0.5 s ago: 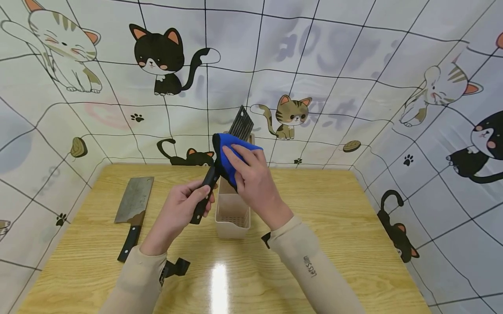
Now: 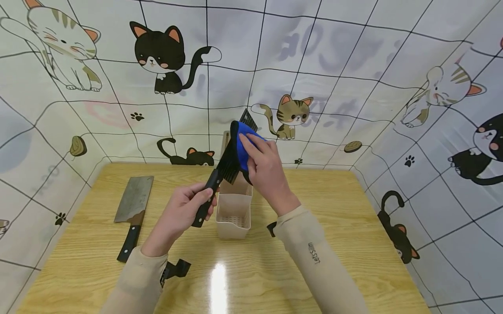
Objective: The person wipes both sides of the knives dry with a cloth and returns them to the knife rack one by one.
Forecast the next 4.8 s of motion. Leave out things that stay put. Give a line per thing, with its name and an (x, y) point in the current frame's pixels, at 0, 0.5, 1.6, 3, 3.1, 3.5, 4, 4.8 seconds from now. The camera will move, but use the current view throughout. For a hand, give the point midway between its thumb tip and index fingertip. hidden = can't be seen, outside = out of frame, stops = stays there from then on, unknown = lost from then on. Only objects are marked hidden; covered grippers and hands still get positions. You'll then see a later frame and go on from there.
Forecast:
black striped cleaver: (225, 164) (225, 163) (223, 158) (220, 149) (218, 149) (216, 149) (218, 150) (224, 160)
blue cloth: (247, 147) (257, 142) (254, 148) (246, 164) (245, 164) (241, 169) (243, 169) (257, 157)
left hand: (218, 194) (218, 193) (215, 186) (214, 179) (212, 180) (209, 175) (210, 179) (217, 186)
right hand: (247, 143) (258, 135) (251, 149) (226, 167) (224, 169) (219, 177) (221, 175) (241, 159)

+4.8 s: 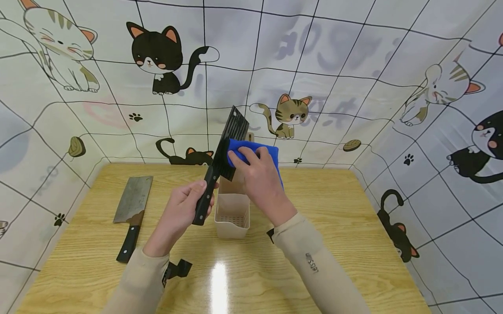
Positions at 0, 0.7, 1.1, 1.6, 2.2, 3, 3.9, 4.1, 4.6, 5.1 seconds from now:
black striped cleaver: (222, 160) (221, 158) (218, 155) (224, 159) (224, 167) (229, 170) (219, 155) (222, 158) (224, 162) (225, 164)
blue cloth: (255, 157) (255, 157) (251, 166) (261, 156) (266, 143) (268, 152) (270, 151) (266, 149) (263, 148) (258, 151)
left hand: (215, 186) (213, 182) (210, 180) (214, 185) (215, 195) (219, 202) (213, 195) (215, 196) stops
right hand: (239, 159) (242, 163) (237, 173) (250, 160) (263, 143) (273, 137) (280, 134) (275, 133) (261, 143) (253, 149)

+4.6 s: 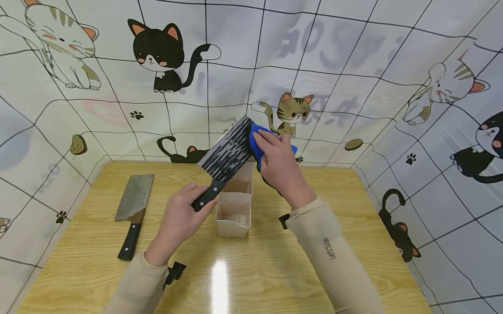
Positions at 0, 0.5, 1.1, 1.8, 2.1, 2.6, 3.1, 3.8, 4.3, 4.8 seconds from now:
black striped cleaver: (225, 160) (226, 163) (230, 168) (230, 170) (229, 170) (225, 158) (223, 156) (220, 154) (223, 155) (225, 163)
blue cloth: (265, 147) (259, 150) (265, 143) (258, 157) (249, 164) (245, 169) (242, 172) (234, 181) (242, 173) (258, 158)
right hand: (262, 141) (254, 147) (267, 136) (244, 158) (234, 168) (226, 174) (224, 178) (214, 194) (229, 178) (244, 163)

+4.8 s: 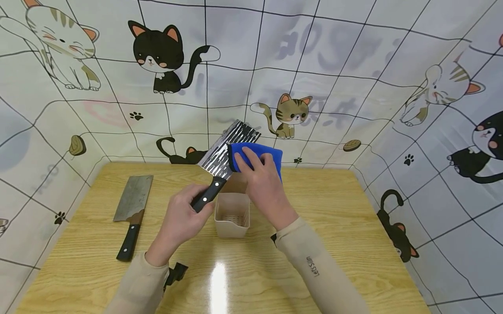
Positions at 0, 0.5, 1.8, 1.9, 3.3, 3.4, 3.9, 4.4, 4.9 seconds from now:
black striped cleaver: (224, 163) (221, 164) (216, 150) (216, 150) (227, 174) (228, 175) (231, 177) (227, 170) (224, 162)
blue cloth: (257, 159) (256, 153) (228, 169) (228, 169) (246, 151) (248, 150) (258, 143) (249, 155) (239, 164)
left hand: (214, 197) (217, 195) (209, 183) (209, 183) (223, 203) (224, 204) (223, 207) (223, 201) (220, 193)
right hand: (243, 163) (247, 158) (217, 181) (217, 181) (250, 149) (252, 147) (263, 138) (250, 153) (235, 169)

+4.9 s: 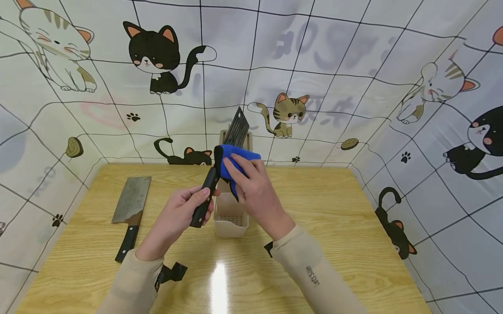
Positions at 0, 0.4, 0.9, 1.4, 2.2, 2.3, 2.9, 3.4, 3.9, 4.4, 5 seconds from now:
black striped cleaver: (222, 162) (219, 154) (220, 154) (223, 163) (215, 151) (214, 147) (212, 136) (212, 140) (210, 141) (209, 140) (208, 135)
blue cloth: (236, 164) (233, 168) (237, 168) (249, 159) (276, 166) (278, 166) (287, 174) (288, 185) (285, 197) (289, 201) (293, 203)
left hand: (218, 193) (215, 187) (216, 189) (219, 195) (207, 185) (206, 182) (200, 165) (201, 162) (201, 159) (202, 154) (200, 141)
right hand: (232, 169) (225, 176) (226, 178) (243, 165) (279, 155) (282, 156) (290, 163) (291, 175) (287, 188) (285, 191) (264, 181)

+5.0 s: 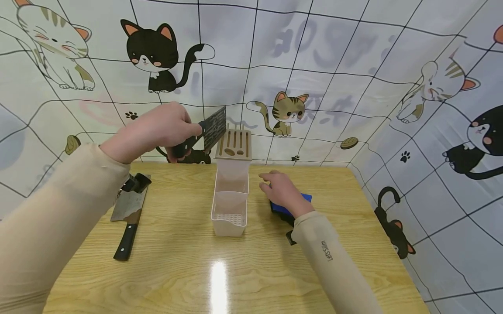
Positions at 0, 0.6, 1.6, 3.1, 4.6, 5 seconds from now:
black striped cleaver: (205, 133) (204, 132) (204, 135) (210, 132) (217, 127) (218, 130)
left hand: (198, 140) (196, 131) (198, 130) (196, 121) (215, 105) (219, 108)
right hand: (262, 180) (250, 186) (244, 191) stops

